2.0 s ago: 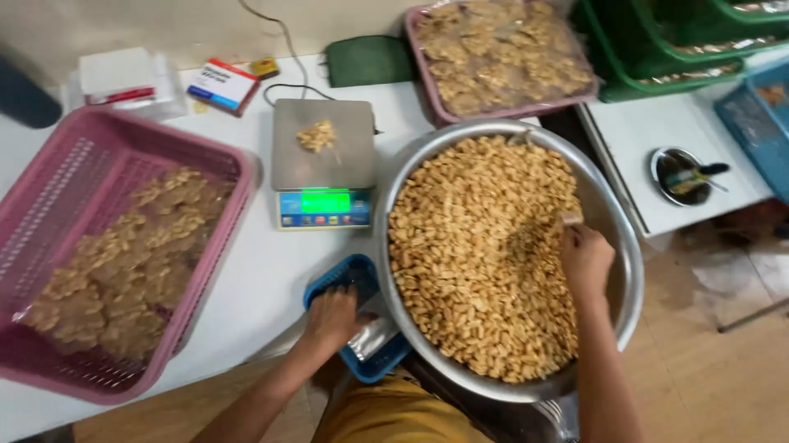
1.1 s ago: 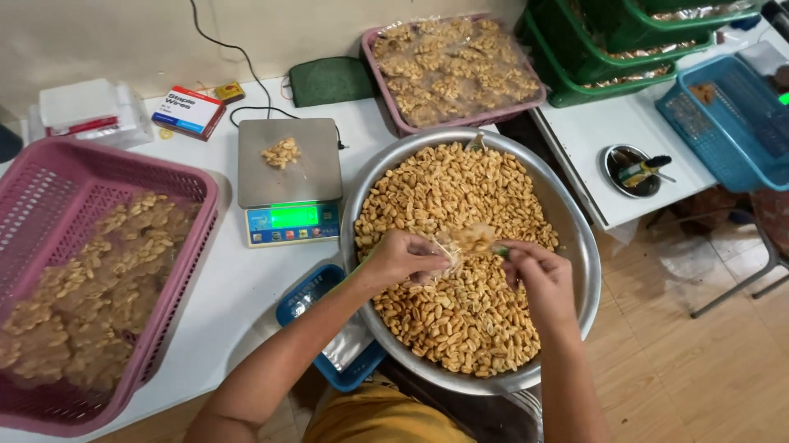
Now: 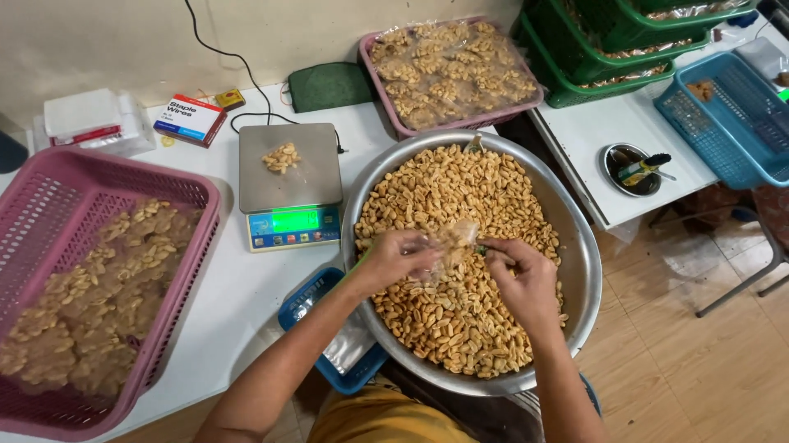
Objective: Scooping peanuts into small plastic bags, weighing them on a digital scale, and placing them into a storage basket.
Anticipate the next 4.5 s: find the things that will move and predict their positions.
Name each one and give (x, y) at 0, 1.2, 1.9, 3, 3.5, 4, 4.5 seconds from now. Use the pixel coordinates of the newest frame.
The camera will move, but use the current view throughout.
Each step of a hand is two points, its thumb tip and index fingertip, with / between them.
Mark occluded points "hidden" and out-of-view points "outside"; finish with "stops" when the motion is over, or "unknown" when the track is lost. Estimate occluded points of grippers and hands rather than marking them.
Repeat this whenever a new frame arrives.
small clear scoop with green handle: (466, 235) (486, 250) (485, 264) (479, 258) (477, 237) (518, 237) (492, 264)
small clear peanut bag: (281, 159) (281, 159) (117, 197) hidden hidden hidden hidden
small clear peanut bag: (441, 253) (326, 160) stops
small clear peanut bag: hidden hidden hidden (401, 269) (460, 253) (429, 232) (265, 164)
left hand: (440, 259)/(439, 247) (327, 163)/(323, 169) (112, 193)/(116, 201) (407, 269)/(408, 267) (459, 273)/(460, 252) (433, 229)/(436, 226) (314, 182)/(318, 173)
right hand: (488, 260)/(480, 248) (516, 262)/(507, 259) (512, 270)/(506, 267) (509, 264)/(498, 265) (498, 262)/(492, 250) (548, 255)/(538, 241) (516, 277)/(511, 268)

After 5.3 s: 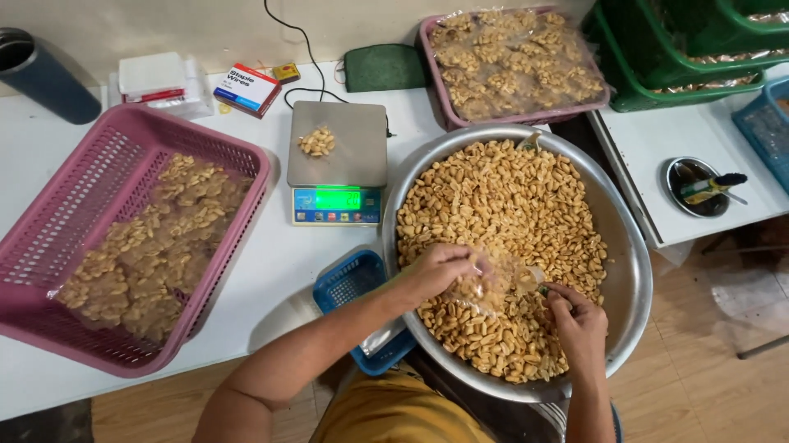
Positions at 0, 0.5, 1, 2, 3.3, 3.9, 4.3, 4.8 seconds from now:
small clear scoop with green handle: (531, 279) (540, 280) (566, 252) (532, 244) (559, 239) (536, 268) (524, 273) (533, 278)
small clear peanut bag: (476, 281) (215, 214) hidden hidden hidden hidden hidden hidden
small clear peanut bag: (317, 143) (317, 143) (317, 143) (317, 143) (317, 143) (317, 143) (346, 173) (485, 303)
small clear peanut bag: hidden hidden (374, 320) (475, 252) (514, 260) (368, 147) stops
left hand: (474, 267)/(487, 276) (213, 226)/(209, 220) (374, 299)/(355, 292) (478, 256)/(473, 257) (508, 276)/(515, 258) (338, 175)/(355, 147) (336, 157)/(343, 160) (492, 279)/(495, 295)
right hand: (556, 297)/(546, 287) (566, 298)/(558, 286) (577, 268)/(576, 267) (564, 260)/(549, 253) (591, 265)/(582, 252) (559, 286)/(552, 277) (551, 292)/(540, 283) (558, 294)/(549, 283)

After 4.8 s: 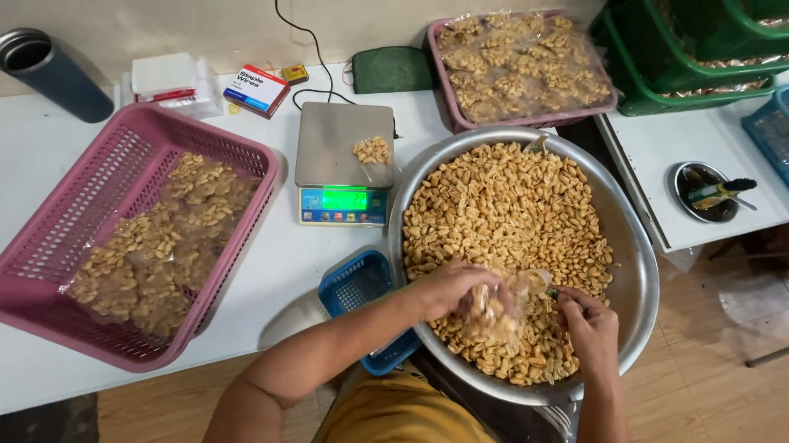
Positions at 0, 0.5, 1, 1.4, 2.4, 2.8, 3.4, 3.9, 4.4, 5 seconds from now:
small clear scoop with green handle: (539, 283) (550, 287) (581, 244) (529, 275) (557, 249) (545, 269) (530, 274) (540, 283) (534, 284) (550, 267)
small clear peanut bag: (491, 308) (106, 260) (98, 284) stops
small clear peanut bag: (371, 151) (371, 151) (371, 151) (371, 151) (371, 151) (371, 151) (417, 199) (498, 284) (491, 293) hidden
small clear peanut bag: hidden hidden (379, 322) (374, 249) (513, 268) (346, 143) (329, 143) stops
left hand: (498, 283)/(500, 300) (119, 264)/(109, 264) (385, 310)/(368, 300) (379, 268)/(385, 254) (504, 268)/(505, 264) (363, 142)/(362, 135) (402, 184)/(410, 182) (495, 276)/(503, 274) (481, 257)/(495, 270) (294, 242)/(274, 224)
right hand: (564, 300)/(555, 288) (580, 308)/(569, 296) (575, 254)/(575, 253) (546, 270)/(535, 281) (593, 272)/(579, 258) (575, 285)/(563, 284) (560, 290)/(548, 285) (567, 298)/(555, 291) (564, 299)/(550, 291) (577, 273)/(570, 282)

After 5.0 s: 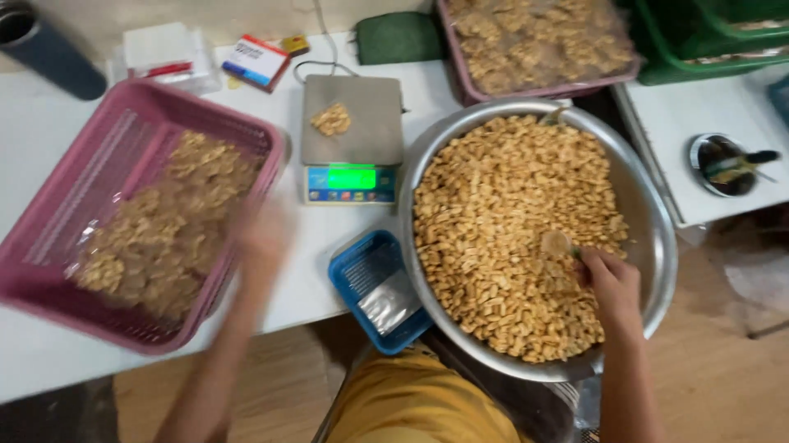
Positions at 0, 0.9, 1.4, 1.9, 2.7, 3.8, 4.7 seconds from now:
small clear scoop with green handle: (558, 246) (549, 244) (559, 225) (566, 228) (553, 249) (534, 251) (576, 243)
small clear peanut bag: (330, 119) (330, 119) (330, 119) (330, 119) (324, 127) (523, 297) hidden
small clear peanut bag: hidden (475, 250) (519, 241) (520, 254) (376, 122) stops
left hand: (296, 224)/(275, 206) (480, 254)/(477, 256) (515, 263)/(526, 236) (524, 260)/(530, 235) (327, 129)/(330, 127) (518, 263)/(527, 277) (328, 248)/(324, 233)
right hand: (587, 252)/(579, 261) (583, 253)/(567, 250) (580, 256)/(574, 241) (606, 250)/(592, 235) (584, 269)/(570, 265) (564, 270)/(552, 263) (571, 263)/(569, 256)

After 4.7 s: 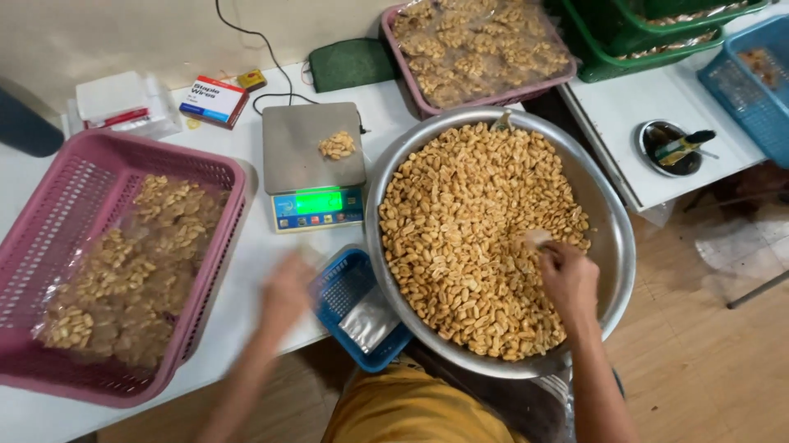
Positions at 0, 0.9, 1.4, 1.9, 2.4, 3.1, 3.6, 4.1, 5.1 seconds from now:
small clear scoop with green handle: (538, 240) (528, 235) (607, 272) (642, 292) (618, 290) (633, 309) (564, 251) (502, 247) (547, 214)
small clear peanut bag: hidden (344, 284) (342, 287) (340, 284) (347, 282) (341, 281) (366, 257) (426, 244) (503, 249)
left hand: (300, 275)/(295, 261) (332, 283)/(352, 269) (337, 285)/(354, 275) (342, 281)/(352, 263) (349, 282)/(359, 265) (350, 281)/(353, 261) (371, 246)/(378, 257) (435, 237)/(438, 236) (503, 260)/(508, 232)
right hand: (536, 260)/(534, 253) (555, 243)/(548, 237) (633, 293)/(617, 283) (673, 320)/(658, 308) (642, 311)/(629, 300) (675, 333)/(661, 322) (581, 273)/(579, 264) (519, 246)/(512, 251) (562, 248)/(562, 235)

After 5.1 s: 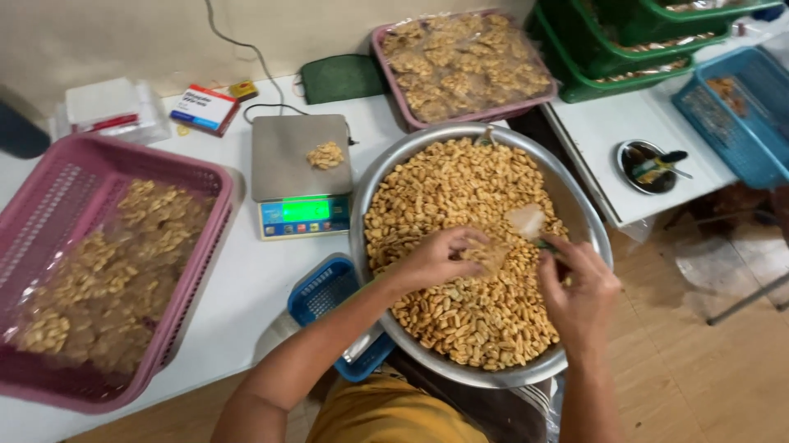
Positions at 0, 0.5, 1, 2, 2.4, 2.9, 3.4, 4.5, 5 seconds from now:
small clear scoop with green handle: (526, 223) (509, 256) (494, 264) (499, 272) (517, 275) (509, 270) (522, 273) (487, 260) (498, 238)
small clear peanut bag: (325, 156) (325, 156) (340, 176) (483, 297) (317, 276) (100, 248) (91, 241) hidden hidden
small clear peanut bag: (485, 256) (300, 150) (282, 155) stops
small clear peanut bag: hidden hidden hidden hidden hidden hidden hidden (331, 273) (455, 253)
left hand: (484, 267)/(490, 240) (317, 148)/(319, 144) (329, 156)/(334, 159) (477, 271)/(482, 280) (289, 213)/(301, 211) (148, 223)/(100, 225) (46, 224)/(64, 222) (333, 285)/(341, 285) (455, 264)/(450, 260)
right hand: (541, 256)/(541, 243) (526, 274)/(524, 261) (510, 281)/(507, 270) (517, 290)/(514, 277) (537, 292)/(531, 284) (530, 279)/(529, 270) (542, 285)/(537, 281) (507, 264)/(499, 264) (529, 253)/(519, 246)

